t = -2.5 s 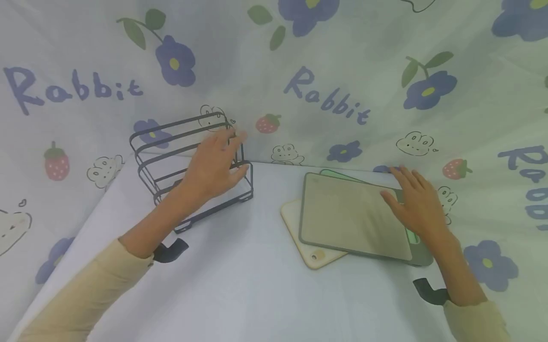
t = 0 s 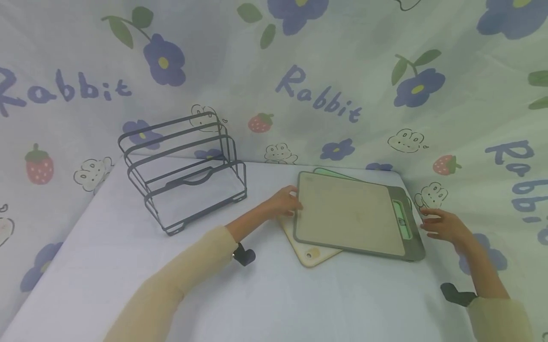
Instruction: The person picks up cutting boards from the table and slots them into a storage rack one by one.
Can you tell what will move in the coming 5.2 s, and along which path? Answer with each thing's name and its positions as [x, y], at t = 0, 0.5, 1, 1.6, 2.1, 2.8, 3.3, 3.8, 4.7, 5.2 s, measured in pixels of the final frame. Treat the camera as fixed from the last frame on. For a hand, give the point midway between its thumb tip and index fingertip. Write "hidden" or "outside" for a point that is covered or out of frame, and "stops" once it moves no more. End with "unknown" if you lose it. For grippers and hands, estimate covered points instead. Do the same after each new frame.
large beige cutting board with gray rim and handle: [355, 216] [355, 216] [355, 216] [355, 216] [355, 216] [354, 219] [353, 221] [351, 222] [350, 209] [352, 196]
left hand: [292, 200] [290, 195] [290, 196] [290, 197] [291, 196] [291, 197] [291, 198] [288, 198] [277, 182] [268, 170]
right hand: [418, 222] [419, 220] [412, 219] [408, 221] [407, 223] [409, 229] [409, 233] [405, 234] [408, 223] [412, 208]

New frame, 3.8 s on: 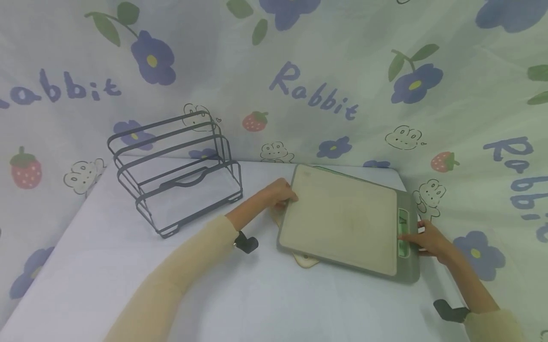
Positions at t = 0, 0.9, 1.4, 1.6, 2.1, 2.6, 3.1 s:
large beige cutting board with gray rim and handle: [348, 221] [347, 208] [349, 195] [347, 189] [331, 174] [315, 159] [290, 140]
left hand: [284, 198] [272, 183] [262, 171] [256, 166] [230, 158] [205, 148] [170, 132]
right hand: [402, 233] [406, 222] [410, 207] [409, 201] [395, 186] [382, 169] [372, 144]

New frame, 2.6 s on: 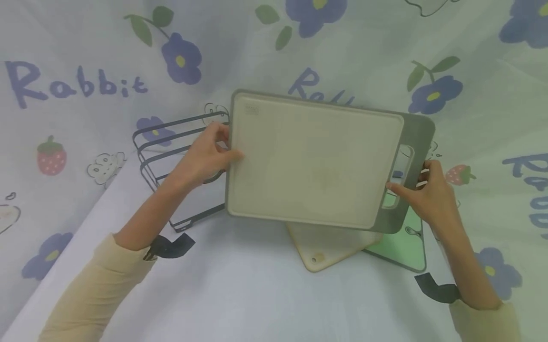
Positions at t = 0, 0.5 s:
large beige cutting board with gray rim and handle: [330, 163] [306, 143]
left hand: [227, 146] [196, 128]
right hand: [398, 175] [389, 150]

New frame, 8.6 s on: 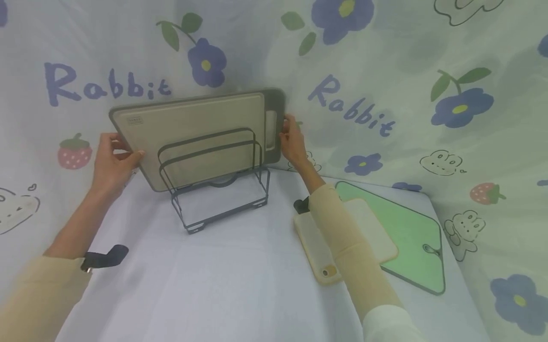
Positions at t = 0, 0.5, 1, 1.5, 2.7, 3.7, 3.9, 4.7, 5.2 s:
left hand: [124, 143] [118, 144] [106, 142] [108, 149] [257, 213] [284, 232] [286, 230] [285, 232] [283, 228]
right hand: [272, 121] [273, 125] [275, 127] [294, 148] [361, 206] [374, 217] [371, 216] [367, 223] [365, 223]

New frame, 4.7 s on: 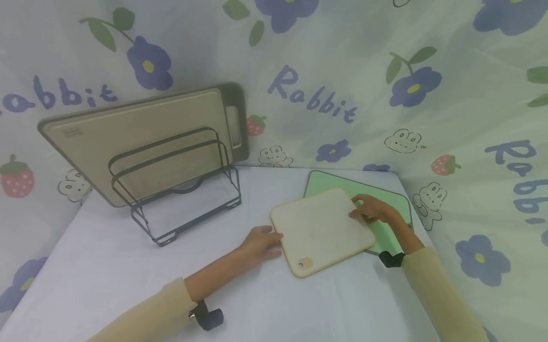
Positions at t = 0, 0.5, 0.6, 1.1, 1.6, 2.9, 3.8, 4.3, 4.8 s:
small white cutting board with yellow rim: [323, 231] [318, 230] [317, 230] [310, 227] [300, 221] [265, 202] [216, 171] [184, 143] [154, 113]
left hand: [267, 234] [264, 231] [263, 230] [253, 225] [241, 219] [196, 202] [135, 176] [89, 155] [50, 122]
right hand: [343, 209] [342, 210] [342, 209] [338, 209] [335, 205] [310, 184] [271, 148] [246, 117] [228, 86]

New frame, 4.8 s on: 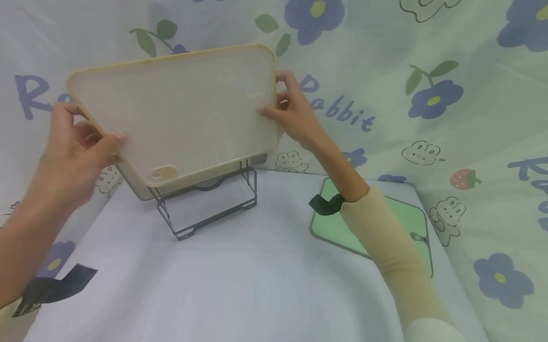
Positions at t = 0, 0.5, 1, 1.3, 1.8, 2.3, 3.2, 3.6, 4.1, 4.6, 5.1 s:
small white cutting board with yellow rim: [186, 116] [171, 100] [169, 102] [171, 104] [178, 119] [187, 137] [193, 154] [194, 158] stops
left hand: [100, 121] [83, 99] [83, 99] [91, 100] [106, 118] [120, 139] [131, 161] [132, 165] [134, 170] [134, 172] [125, 170]
right hand: [255, 93] [238, 81] [230, 83] [232, 86] [233, 98] [234, 115] [235, 135] [236, 140] [236, 143] stops

